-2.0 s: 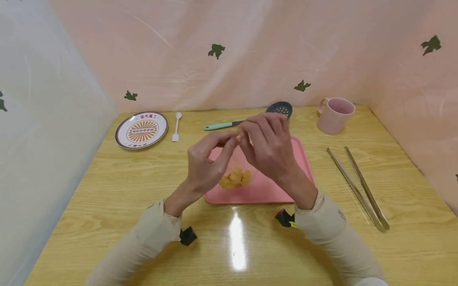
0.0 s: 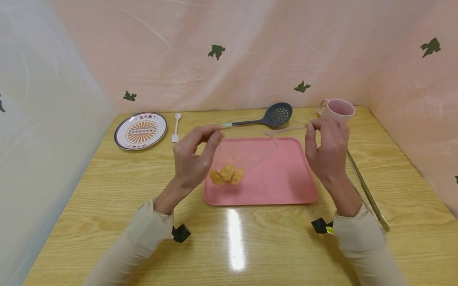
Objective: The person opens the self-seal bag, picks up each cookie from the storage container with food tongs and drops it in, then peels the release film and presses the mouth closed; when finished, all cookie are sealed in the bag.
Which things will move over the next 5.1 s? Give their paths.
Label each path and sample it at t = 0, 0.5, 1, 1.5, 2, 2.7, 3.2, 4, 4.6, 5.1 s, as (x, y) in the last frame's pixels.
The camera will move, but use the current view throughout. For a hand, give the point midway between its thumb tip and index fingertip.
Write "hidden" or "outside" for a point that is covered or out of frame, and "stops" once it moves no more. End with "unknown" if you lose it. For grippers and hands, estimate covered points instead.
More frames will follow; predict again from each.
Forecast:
thin release film strip: (288, 130) (295, 131) (300, 133) (298, 135) (299, 135) (302, 136) (305, 136) (332, 151) (328, 177) (324, 185)
right hand: (311, 125) (322, 128) (332, 128) (337, 129) (340, 130) (344, 131) (349, 132) (349, 140) (338, 156) (323, 158)

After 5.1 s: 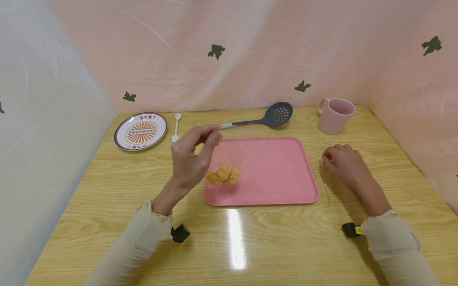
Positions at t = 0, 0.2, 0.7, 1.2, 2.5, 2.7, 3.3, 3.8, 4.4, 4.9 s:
clear self-seal bag of cookies: (232, 159) (231, 159) (232, 159) (232, 159) (238, 160) (242, 159) (246, 157) stops
right hand: (324, 158) (324, 158) (323, 161) (318, 159) (277, 151) (283, 148) (288, 139) (288, 135) (290, 134) (290, 143)

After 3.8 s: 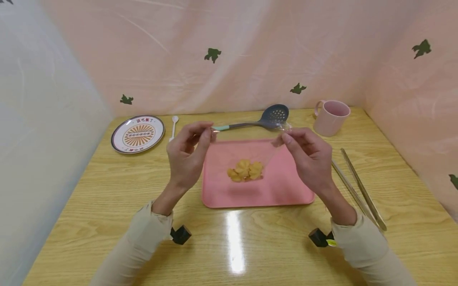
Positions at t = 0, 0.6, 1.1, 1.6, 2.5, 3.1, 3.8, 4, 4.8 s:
clear self-seal bag of cookies: (243, 157) (244, 157) (245, 158) (246, 158) (244, 156) (239, 158) (234, 161) (235, 162) (234, 165)
left hand: (211, 129) (212, 127) (207, 130) (215, 132) (212, 130) (222, 128) (233, 133) (233, 135) (228, 139)
right hand: (283, 137) (285, 136) (285, 144) (282, 142) (286, 135) (280, 135) (246, 144) (245, 149) (251, 156)

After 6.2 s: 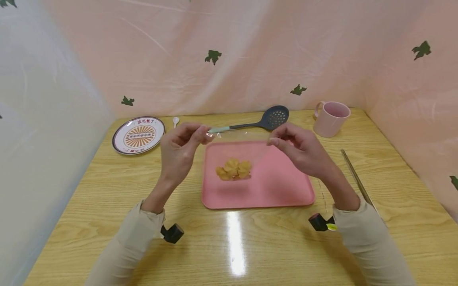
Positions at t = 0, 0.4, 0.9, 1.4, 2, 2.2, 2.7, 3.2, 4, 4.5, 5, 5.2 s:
clear self-seal bag of cookies: (235, 156) (237, 155) (224, 158) (201, 166) (181, 178) (177, 181) (172, 187) (173, 183) (174, 176) stops
left hand: (208, 130) (207, 130) (192, 136) (169, 143) (148, 154) (144, 158) (137, 162) (143, 156) (155, 146) (158, 147) (159, 151) (158, 152)
right hand: (272, 143) (273, 140) (257, 145) (233, 153) (215, 163) (210, 167) (204, 172) (201, 160) (201, 148) stops

